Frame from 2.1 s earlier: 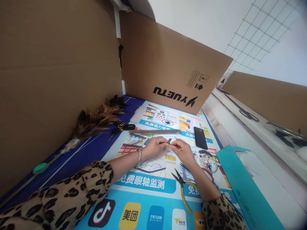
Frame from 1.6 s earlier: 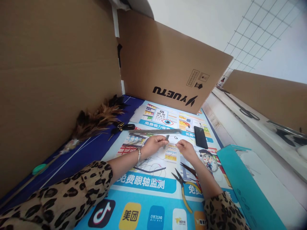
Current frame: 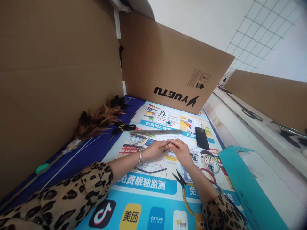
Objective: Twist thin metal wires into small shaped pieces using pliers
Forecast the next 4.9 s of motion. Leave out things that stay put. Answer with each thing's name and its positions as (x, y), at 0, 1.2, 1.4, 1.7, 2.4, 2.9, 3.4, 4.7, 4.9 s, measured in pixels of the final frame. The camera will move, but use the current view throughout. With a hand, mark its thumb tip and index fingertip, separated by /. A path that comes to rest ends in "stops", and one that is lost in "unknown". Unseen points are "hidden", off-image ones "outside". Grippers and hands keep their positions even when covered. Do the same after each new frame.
right hand: (171, 145)/(168, 141) (169, 144)/(168, 146) (169, 145)/(168, 145) (169, 144)/(166, 141) (169, 144)/(167, 144) (170, 144)/(168, 145) (169, 144)/(168, 146) (174, 144)/(173, 135) (178, 141)/(175, 136)

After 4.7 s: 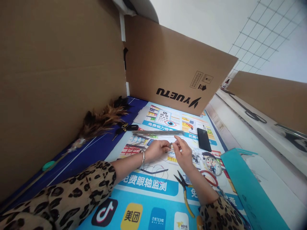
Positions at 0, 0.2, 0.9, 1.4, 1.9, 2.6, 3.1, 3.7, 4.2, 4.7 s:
short flat bundle of grey wires: (171, 145) (171, 144) (171, 140) (179, 154) (183, 166) (184, 176) (184, 178) hidden hidden hidden
red-handled scissors: (206, 177) (206, 177) (200, 179) (202, 178) (206, 178) (202, 186) (201, 189) (276, 202) (273, 199) (278, 200)
left hand: (170, 149)/(169, 151) (169, 149)/(168, 151) (174, 142)/(173, 143) (180, 160)/(178, 162) (182, 171)/(181, 176) (182, 178)/(184, 182) (181, 179)/(183, 184) (264, 175)/(260, 176) (269, 178)/(266, 177) (274, 180)/(271, 179)
right hand: (176, 145)/(175, 136) (180, 142)/(177, 137) (207, 181)/(202, 174) (212, 185)/(201, 169) (205, 184)/(201, 170) (195, 192)/(196, 180) (196, 189)/(197, 186) (265, 193)/(254, 189) (264, 189)/(254, 187) (275, 190)/(260, 187)

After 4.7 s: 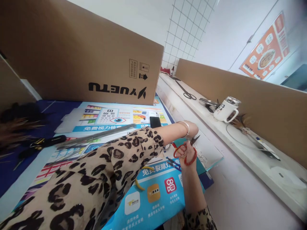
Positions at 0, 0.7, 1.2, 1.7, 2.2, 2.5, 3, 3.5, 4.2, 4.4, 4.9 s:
short flat bundle of grey wires: hidden hidden hidden (170, 133) (179, 133) (184, 133) (107, 142) (99, 138) (63, 119) (19, 104) outside
red-handled scissors: (189, 146) (183, 152) (178, 144) (171, 141) (183, 147) (177, 146) (153, 161) (129, 166) stops
left hand: (191, 135)/(191, 135) (192, 138)/(192, 141) (170, 132)/(170, 134) (166, 132)/(168, 135) (188, 139)/(188, 139) (179, 133)/(180, 134) (104, 144)/(107, 147) (97, 141)/(99, 146) (64, 122)/(71, 125) (23, 109)/(36, 109) outside
right hand: (190, 141)/(185, 143) (185, 142)/(183, 150) (179, 142)/(175, 144) (170, 142)/(170, 143) (185, 143)/(181, 145) (177, 144)/(175, 146) (162, 166)/(158, 156) (141, 151)/(141, 150) (128, 143)/(128, 143) (127, 142)/(128, 141) (72, 152)/(76, 151)

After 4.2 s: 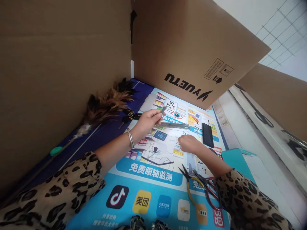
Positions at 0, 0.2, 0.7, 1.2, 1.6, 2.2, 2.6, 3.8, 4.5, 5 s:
short flat bundle of grey wires: (163, 111) (153, 95) (146, 80) (147, 82) (150, 86) (160, 130) (157, 127) stops
left hand: (163, 115)/(164, 118) (155, 100)/(158, 101) (147, 87)/(153, 87) (148, 91)/(153, 91) (151, 93)/(154, 96) (158, 135)/(155, 137) (156, 129)/(153, 131) (156, 126)/(153, 128) stops
right hand: (183, 146)/(182, 145) (183, 145)/(182, 142) (151, 136)/(152, 136) (142, 132)/(144, 132) (155, 126)/(155, 127) (192, 164)/(190, 165) (190, 164)/(188, 165) (192, 166)/(192, 167) (187, 165)/(187, 166) (218, 163)/(219, 165)

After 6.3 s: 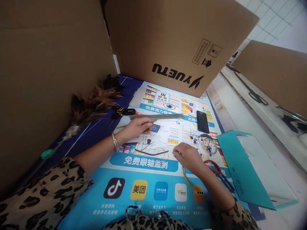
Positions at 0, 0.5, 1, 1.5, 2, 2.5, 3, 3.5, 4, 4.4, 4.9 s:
short flat bundle of grey wires: (153, 121) (147, 129) (131, 119) (134, 121) (132, 113) (131, 112) (124, 108) (123, 108) (122, 107) hidden hidden
left hand: (153, 124)/(152, 128) (149, 135)/(148, 139) (133, 122)/(137, 124) (135, 123)/(137, 127) (133, 116)/(134, 119) (131, 115)/(134, 117) (125, 113)/(128, 113) (125, 113)/(128, 113) (124, 111)/(128, 112) (133, 120)/(137, 120) (132, 123)/(137, 121)
right hand: (175, 151)/(175, 154) (163, 150)/(164, 152) (159, 150)/(155, 142) (145, 147)/(141, 138) (139, 141)/(143, 141) (128, 146)/(133, 143) (171, 140)/(171, 141) (166, 143)/(167, 141) (150, 133)/(150, 132) (164, 123)/(164, 120) (163, 116)/(160, 114)

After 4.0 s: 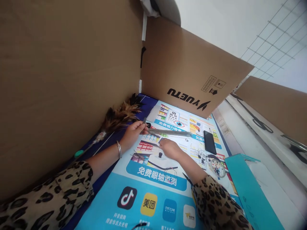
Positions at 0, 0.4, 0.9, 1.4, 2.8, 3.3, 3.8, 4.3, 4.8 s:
short flat bundle of grey wires: (144, 121) hidden hidden hidden (176, 137) (175, 128) (175, 138) (172, 128) (171, 120)
long bundle of straight grey wires: (168, 132) (167, 132) (165, 130) (163, 129) (173, 128) stops
left hand: (145, 125)/(147, 126) (149, 133)/(152, 133) (148, 136)/(152, 135) (148, 133)/(149, 131) (178, 139)/(175, 143) (175, 132)/(173, 135) (175, 140)/(173, 143) (170, 131)/(169, 134) (170, 123)/(170, 127)
right hand: (161, 147)/(161, 146) (175, 139)/(174, 136) (174, 132)/(170, 131) (174, 134)/(173, 130) (189, 152)/(185, 149) (181, 158)/(179, 158) (180, 156)/(179, 157) (180, 157)/(179, 157) (161, 146)/(159, 143)

